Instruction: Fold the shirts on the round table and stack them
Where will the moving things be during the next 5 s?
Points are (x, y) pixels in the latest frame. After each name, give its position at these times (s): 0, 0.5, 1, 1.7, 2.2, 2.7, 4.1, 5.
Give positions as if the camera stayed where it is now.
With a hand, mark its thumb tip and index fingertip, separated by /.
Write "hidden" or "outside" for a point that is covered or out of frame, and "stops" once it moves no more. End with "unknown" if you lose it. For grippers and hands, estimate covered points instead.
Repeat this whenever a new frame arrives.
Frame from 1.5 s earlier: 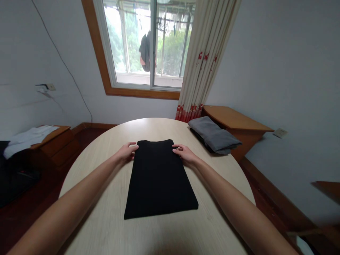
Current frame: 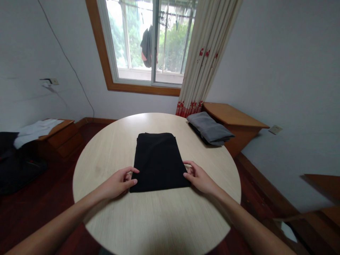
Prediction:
black shirt: (158, 162) (158, 165) (158, 166) (159, 169) (157, 148) (158, 150) (165, 182) (211, 142)
left hand: (140, 180)/(140, 175) (149, 156)/(149, 155) (141, 144)/(142, 138) (132, 187)/(142, 186) (143, 144)/(140, 141) (140, 153)/(139, 148) (150, 156)/(143, 158) (204, 154)/(199, 149)
right hand: (183, 173)/(181, 163) (168, 157)/(166, 151) (170, 144)/(171, 138) (185, 179)/(178, 178) (172, 145)/(175, 141) (178, 152)/(179, 144) (171, 168)/(180, 171) (213, 119)/(215, 116)

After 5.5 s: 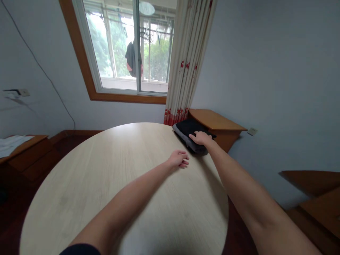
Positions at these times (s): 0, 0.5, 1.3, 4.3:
left hand: (189, 155)/(187, 153) (141, 162)/(139, 154) (140, 164)/(139, 156) (89, 248)/(98, 251)
right hand: (188, 133)/(193, 132) (152, 164)/(155, 156) (152, 165)/(155, 157) unknown

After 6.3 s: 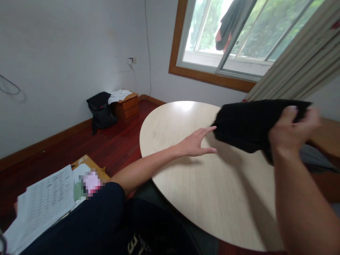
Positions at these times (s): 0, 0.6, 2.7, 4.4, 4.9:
black shirt: (255, 124) (219, 142) (215, 142) (196, 156) (206, 149)
left hand: (215, 152)/(216, 129) (199, 138)/(203, 138) (185, 114)/(179, 111) unknown
right hand: (288, 107)/(288, 110) (234, 146)/(233, 135) (255, 145)/(259, 141) (204, 145)/(202, 145) (223, 141)/(222, 141)

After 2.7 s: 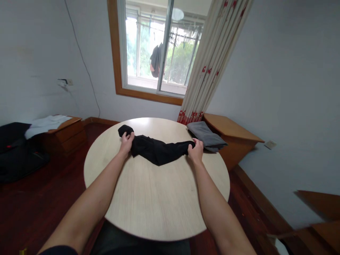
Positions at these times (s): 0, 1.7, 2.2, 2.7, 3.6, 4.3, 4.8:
black shirt: (158, 151) (143, 169) (146, 161) (161, 160) (127, 136) (133, 135) (122, 125)
gray shirt: (207, 135) (207, 135) (207, 135) (207, 135) (207, 135) (211, 131) (172, 145)
right hand: (190, 142)/(191, 139) (158, 155)/(157, 155) (170, 146)/(169, 147) (172, 143)/(174, 147) (188, 141)/(189, 138) (199, 136)/(201, 131) (172, 148)/(169, 149)

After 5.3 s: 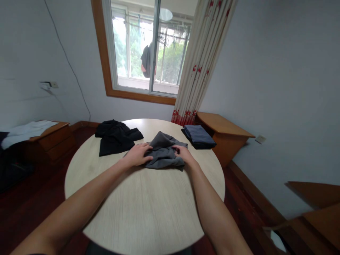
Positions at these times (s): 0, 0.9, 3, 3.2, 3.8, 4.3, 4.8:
gray shirt: (163, 152) (149, 153) (147, 145) (125, 102) (106, 133) (101, 141) (101, 141)
left hand: (150, 156)/(151, 148) (119, 130)/(119, 127) (129, 140)/(131, 134) (100, 110)/(101, 101) (128, 146)/(126, 139) (140, 154)/(141, 150) (125, 148)/(124, 148)
right hand: (174, 155)/(172, 149) (173, 147)/(176, 138) (181, 140)/(180, 135) (164, 101)/(166, 91) (180, 137)/(183, 133) (202, 143)/(201, 142) (201, 139)/(201, 139)

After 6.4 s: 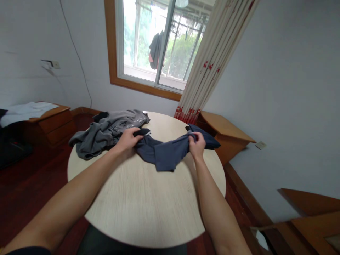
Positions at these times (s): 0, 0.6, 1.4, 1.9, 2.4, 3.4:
slate blue polo shirt: (165, 152) (153, 145) (158, 165) (147, 113) (134, 118) (126, 121)
navy shirt: (207, 138) (207, 138) (207, 138) (207, 138) (210, 135) (164, 149)
left hand: (142, 137)/(143, 133) (115, 117)/(112, 111) (154, 161)/(159, 142) (125, 87)/(123, 86) (138, 113)/(127, 108) (151, 142)/(154, 141)
right hand: (190, 138)/(190, 135) (205, 134)/(205, 135) (161, 162)/(156, 153) (203, 135)/(199, 133) (194, 142)/(196, 139) (179, 140)/(180, 132)

